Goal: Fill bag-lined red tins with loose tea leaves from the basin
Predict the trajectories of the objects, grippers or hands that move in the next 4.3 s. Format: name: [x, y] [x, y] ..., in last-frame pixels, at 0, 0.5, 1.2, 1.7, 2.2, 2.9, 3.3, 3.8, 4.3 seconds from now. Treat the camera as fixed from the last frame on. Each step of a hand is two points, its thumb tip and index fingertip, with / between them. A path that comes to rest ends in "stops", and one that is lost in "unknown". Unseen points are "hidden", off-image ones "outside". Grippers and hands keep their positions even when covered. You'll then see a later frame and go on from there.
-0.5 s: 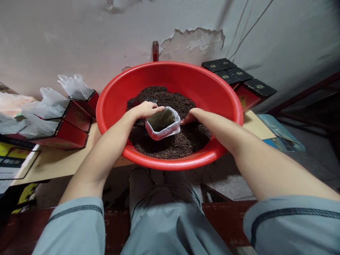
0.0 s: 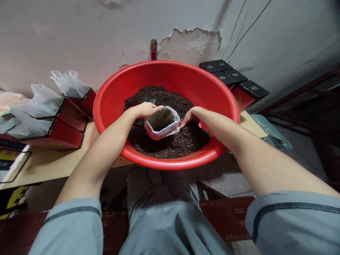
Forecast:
handful of dark tea leaves: hidden hidden [175, 98] [164, 105] hidden hidden hidden [184, 115] [167, 102]
left hand: [163, 107]/[156, 114] [163, 107]/[157, 113] [153, 105]/[148, 111] [152, 108]/[146, 112] [161, 104]/[156, 110] [165, 110]/[159, 115] [165, 110]/[159, 115] [163, 104]/[157, 112] [152, 104]/[148, 111]

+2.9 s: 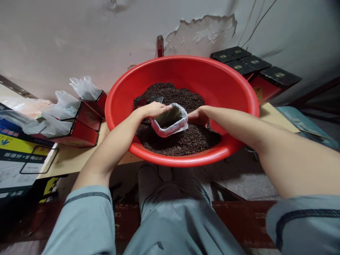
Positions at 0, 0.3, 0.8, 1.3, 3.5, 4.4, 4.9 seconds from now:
handful of dark tea leaves: hidden hidden [194, 110] [174, 98] [192, 102] hidden hidden
left hand: [172, 106]/[167, 112] [172, 106]/[167, 112] [170, 101]/[165, 109] [159, 102]/[156, 108] [169, 101]/[163, 110] [161, 100]/[160, 108] [171, 112]/[166, 113]
right hand: [181, 122]/[186, 124] [179, 121]/[184, 121] [177, 103]/[180, 110] [165, 75]/[165, 92] [181, 93]/[183, 100] [181, 112]/[187, 112] [182, 126]/[183, 131]

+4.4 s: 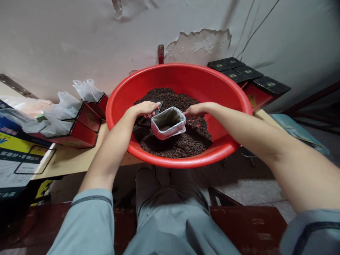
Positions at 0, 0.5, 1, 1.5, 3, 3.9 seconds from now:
left hand: [161, 104]/[159, 112] [170, 116]/[165, 117] [170, 116]/[163, 119] [163, 102]/[160, 114] [166, 111]/[161, 117] [168, 118]/[163, 119]
right hand: [179, 116]/[186, 117] [180, 130]/[181, 135] [179, 133]/[181, 136] [182, 113]/[185, 118] [183, 134]/[185, 133] [190, 144]/[184, 142]

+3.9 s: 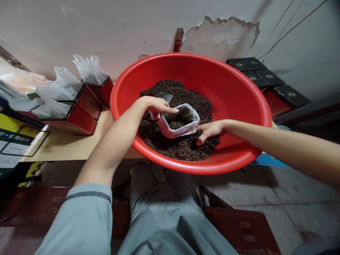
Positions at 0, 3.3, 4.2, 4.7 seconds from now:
handful of dark tea leaves: hidden hidden [187, 95] [181, 108]
left hand: [180, 114]/[171, 114] [176, 99]/[169, 110] [174, 93]/[169, 106] [184, 74]/[182, 101]
right hand: [199, 146]/[190, 142] [189, 143]/[185, 132] [183, 108]/[178, 93] [178, 116]/[173, 107]

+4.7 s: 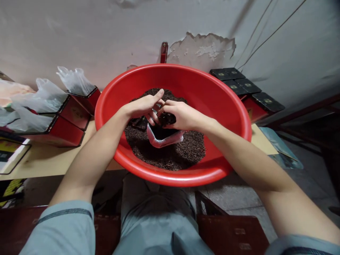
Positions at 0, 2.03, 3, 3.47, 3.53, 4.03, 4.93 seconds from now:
bag-lined red tin: [165, 135] [165, 135] [165, 135] [169, 131] stops
left hand: [166, 87]/[168, 111] [160, 112]/[155, 117] [159, 105]/[161, 109] [165, 130]/[168, 132] [163, 129]/[164, 131] [165, 130]/[170, 131] [164, 133]/[168, 134]
right hand: [164, 125]/[158, 117] [175, 130]/[181, 135] [164, 101]/[160, 115] [180, 131]/[182, 126] [179, 136]/[181, 131] [178, 151]/[176, 143] [181, 131]/[180, 123]

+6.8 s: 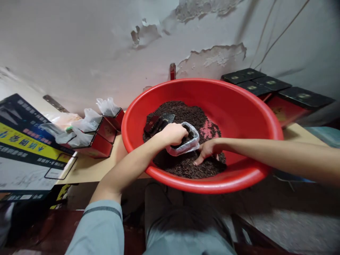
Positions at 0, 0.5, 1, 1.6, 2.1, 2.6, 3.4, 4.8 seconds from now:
handful of dark tea leaves: hidden hidden [189, 114] hidden hidden hidden [198, 122] hidden
left hand: [180, 138]/[185, 138] [184, 139]/[190, 137] [179, 133]/[182, 133] [174, 118]/[178, 119] [178, 136]/[179, 138] [178, 138]/[181, 138] [172, 113]/[175, 114] [177, 140]/[182, 141]
right hand: [194, 169]/[193, 162] [200, 154]/[197, 150] [183, 121]/[182, 115] [180, 127]/[177, 122] unknown

